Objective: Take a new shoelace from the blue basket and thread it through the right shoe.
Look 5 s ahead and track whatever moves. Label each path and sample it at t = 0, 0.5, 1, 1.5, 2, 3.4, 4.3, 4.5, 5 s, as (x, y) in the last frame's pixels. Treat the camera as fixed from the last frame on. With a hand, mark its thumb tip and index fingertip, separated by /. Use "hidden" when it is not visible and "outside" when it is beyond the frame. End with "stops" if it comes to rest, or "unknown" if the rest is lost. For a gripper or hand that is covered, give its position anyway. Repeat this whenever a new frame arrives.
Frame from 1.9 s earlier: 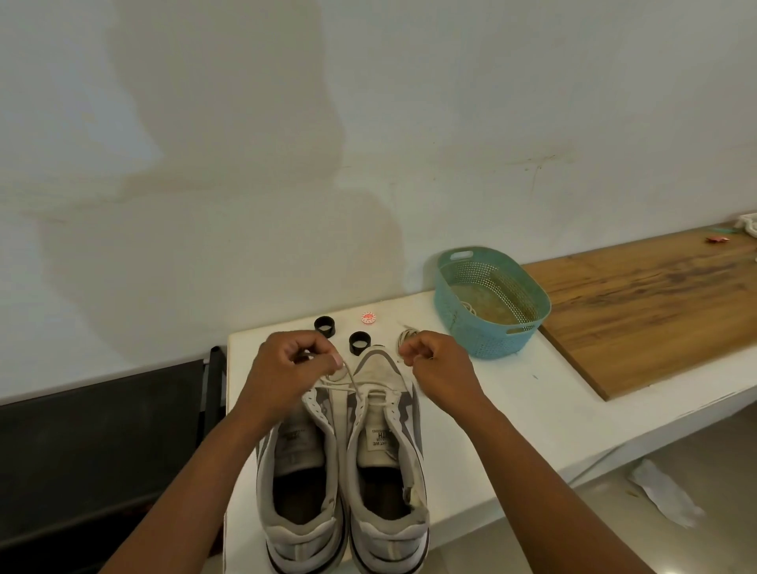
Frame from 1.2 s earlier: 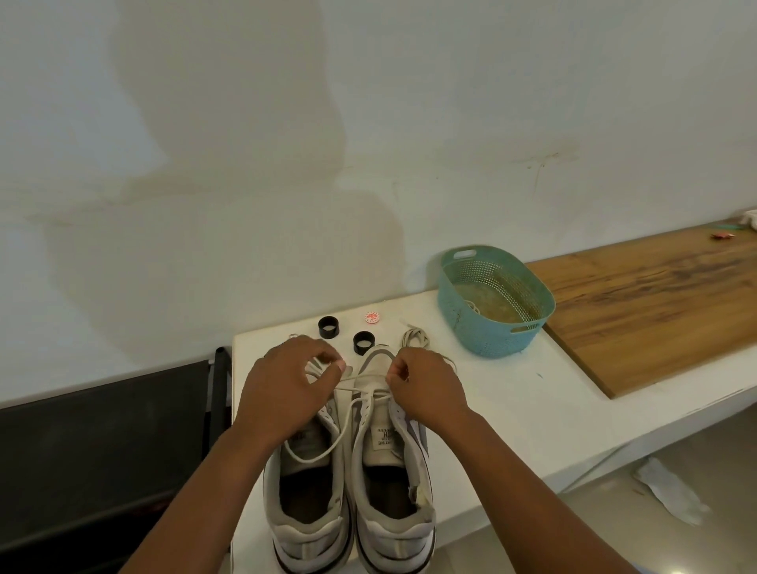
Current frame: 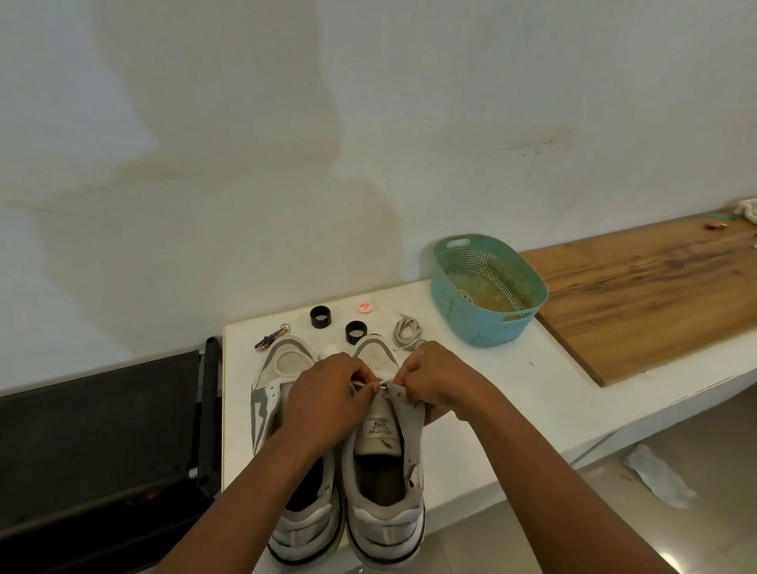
white shoelace: (374, 385) (378, 385) (385, 383) (381, 383) (381, 381) (372, 385) (357, 392) stops
left hand: (376, 376)/(372, 380) (383, 377)/(376, 384) (385, 378)/(383, 379) (389, 386)/(366, 356) (388, 387)/(358, 346) (373, 392)/(350, 397) (350, 393)/(354, 395) stops
right hand: (413, 396)/(400, 393) (409, 401)/(399, 395) (397, 392)/(397, 390) (418, 320)/(419, 325) (421, 326)/(419, 337) (394, 355)/(387, 352) (363, 400)/(364, 399) (360, 390)/(363, 390) (356, 397)/(360, 397)

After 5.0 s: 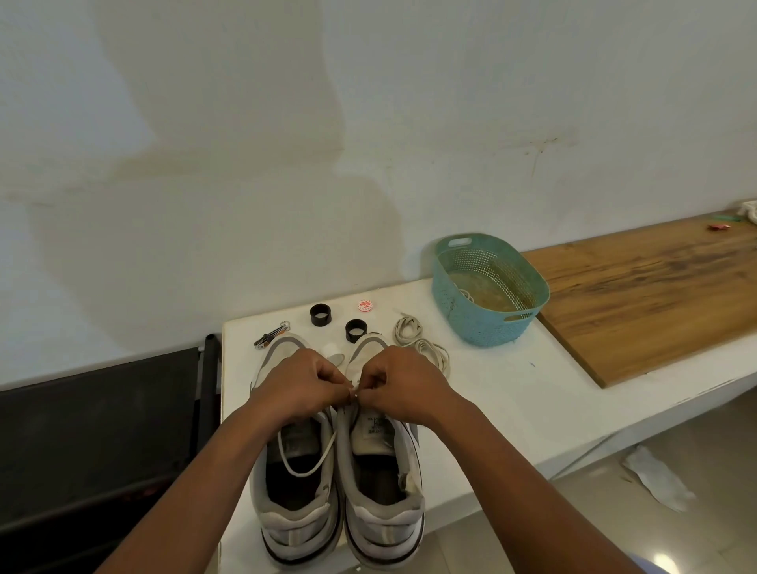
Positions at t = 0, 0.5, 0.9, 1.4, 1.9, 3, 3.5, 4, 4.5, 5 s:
white shoelace: (355, 391) (354, 390) (350, 388) (359, 384) (362, 386) (359, 386) (329, 420) (317, 409) (339, 388) (362, 397)
left hand: (351, 392)/(355, 390) (350, 385)/(352, 390) (342, 380)/(344, 387) (351, 374)/(343, 378) (349, 388)/(350, 389) (327, 369)/(329, 378) (313, 332)/(336, 329) (320, 338)/(349, 330) (276, 328)/(301, 308) (358, 345)/(365, 342)
right hand: (356, 395)/(359, 395) (353, 390)/(361, 391) (345, 386)/(355, 377) (355, 399)/(355, 372) (405, 357)/(384, 359) (403, 360)/(385, 359) (355, 391)/(340, 379) (322, 377)/(328, 364) (342, 383)/(323, 386) (393, 375)/(403, 370)

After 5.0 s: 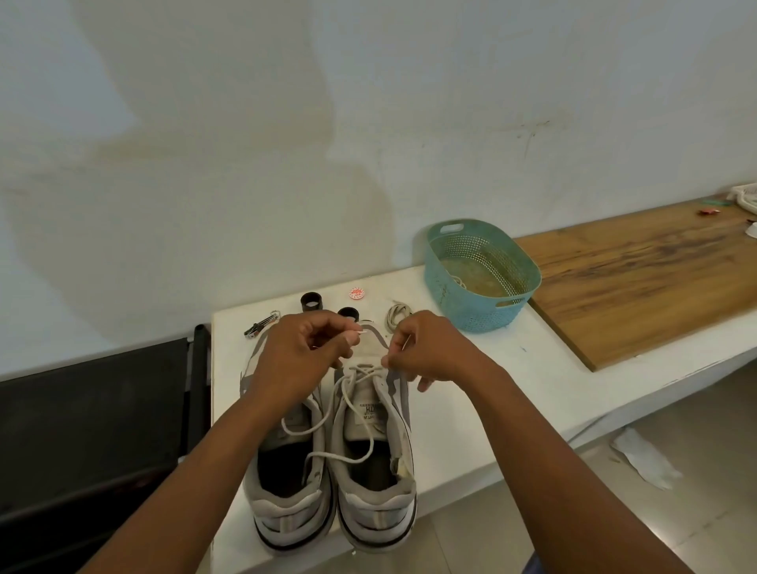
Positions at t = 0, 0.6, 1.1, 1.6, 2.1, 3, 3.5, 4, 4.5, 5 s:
white shoelace: (354, 385) (366, 402) (367, 408) (369, 409) (366, 407) (370, 403) (366, 380) stops
left hand: (349, 333)/(356, 329) (374, 381)/(375, 383) (376, 371)/(371, 376) (378, 373)/(375, 376) (375, 378)/(375, 380) (375, 382)/(375, 382) (359, 354)/(355, 356) (341, 363)/(349, 345) (345, 375)/(331, 385) (335, 369)/(325, 381)
right hand: (385, 363)/(395, 358) (399, 384)/(399, 381) (397, 386)/(395, 383) (394, 387)/(394, 386) (392, 383)/(393, 383) (396, 392)/(391, 387) (402, 332)/(396, 337) (392, 387)/(400, 387) (387, 384)/(395, 386) (414, 386)/(417, 393)

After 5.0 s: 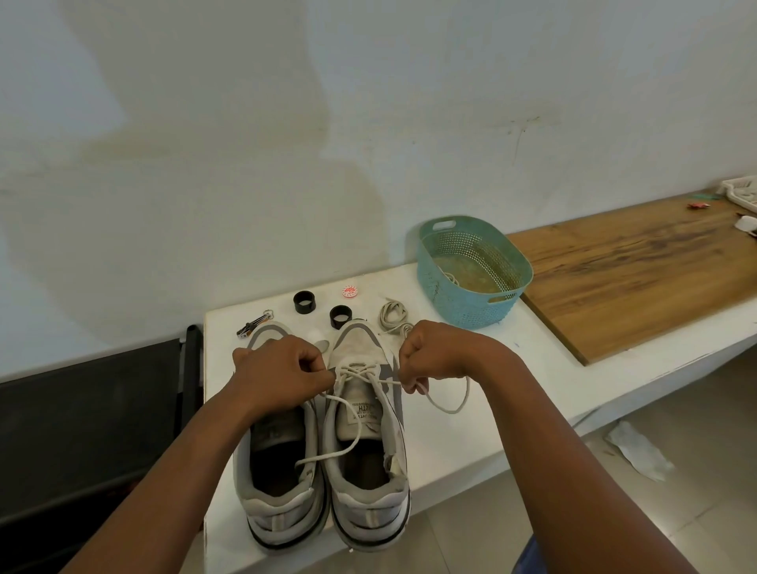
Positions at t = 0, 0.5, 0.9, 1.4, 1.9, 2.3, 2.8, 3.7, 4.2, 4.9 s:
white shoelace: (358, 376) (358, 375) (348, 375) (341, 381) (338, 385) (336, 386) (343, 376) (348, 376) stops
left hand: (327, 367)/(318, 379) (345, 379)/(325, 381) (346, 375)/(309, 394) (325, 393)/(332, 395) (330, 391)/(333, 394) (326, 391)/(336, 390) (295, 323)/(295, 330) (332, 364)/(327, 379) (337, 376)/(316, 391) (311, 300)/(300, 341)
right hand: (406, 383)/(409, 390) (396, 336)/(377, 335) (358, 380)/(355, 379) (352, 389)/(351, 390) (346, 389)/(357, 393) (341, 392)/(342, 390) (352, 384)/(352, 360) (361, 396)/(361, 348) (362, 356)/(353, 351) (342, 339)/(337, 312)

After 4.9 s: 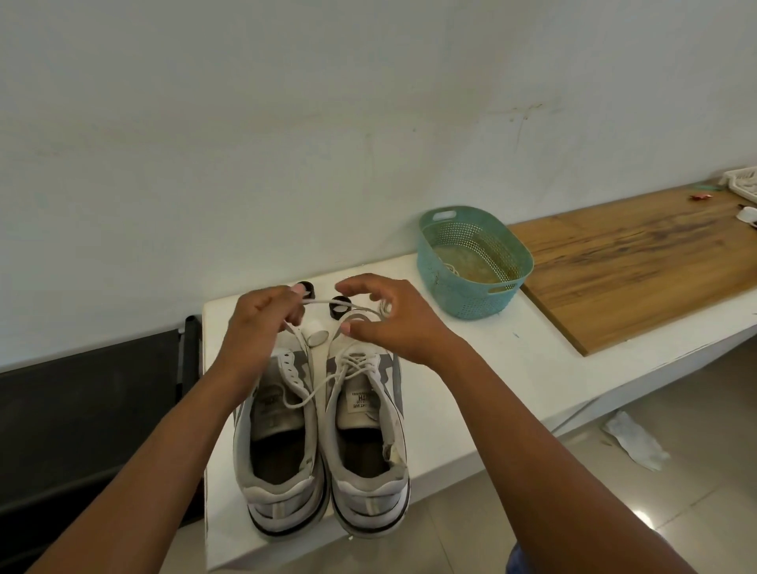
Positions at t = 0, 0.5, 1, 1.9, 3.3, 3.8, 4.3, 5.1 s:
white shoelace: (350, 361) (346, 359) (349, 361) (364, 367) stops
left hand: (309, 289)/(298, 330) (335, 314)/(329, 331) (339, 329)/(341, 314) (363, 370)/(370, 365) (367, 381)/(359, 375) (346, 347)/(330, 352) (340, 373)/(330, 379) (353, 380)/(330, 376)
right hand: (340, 328)/(336, 302) (345, 328)/(345, 327) (345, 326)/(344, 322) (393, 381)/(388, 377) (389, 319)/(389, 330) (386, 373)/(390, 377) (403, 374)/(419, 381) (415, 339)/(395, 324)

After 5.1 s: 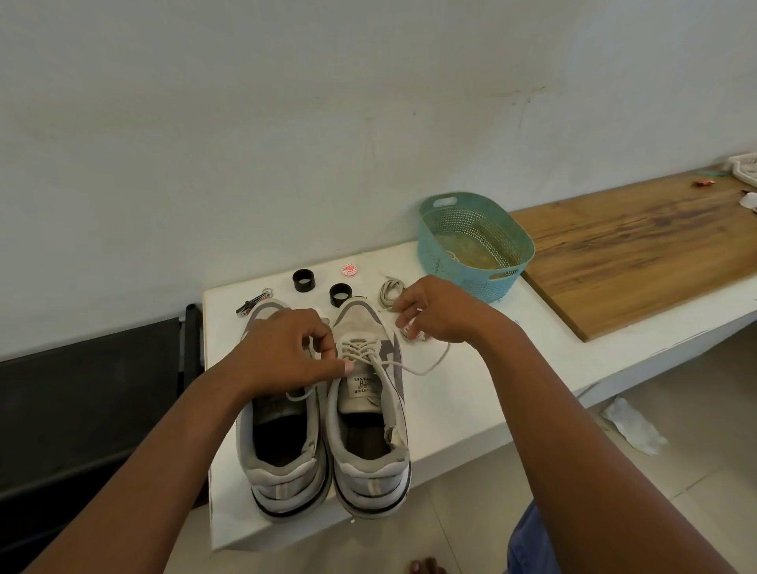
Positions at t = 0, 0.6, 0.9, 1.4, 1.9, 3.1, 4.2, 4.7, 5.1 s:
white shoelace: (362, 352) (355, 354) (356, 351) (357, 351) (354, 355) (340, 361) (339, 362) (344, 355) (344, 356)
left hand: (354, 365)/(331, 361) (344, 368)/(335, 366) (348, 330)/(350, 315) (347, 315)/(344, 309) (354, 356)/(330, 366) (334, 362)/(331, 369) (319, 360)/(321, 372) (316, 365)/(321, 372) (313, 370)/(319, 376)
right hand: (415, 325)/(396, 311) (353, 332)/(335, 333) (337, 301)/(324, 277) (341, 305)/(328, 275) (364, 348)/(353, 343) (342, 365)/(345, 363) (350, 382)/(355, 370) (345, 381)/(323, 351) (345, 381)/(325, 359)

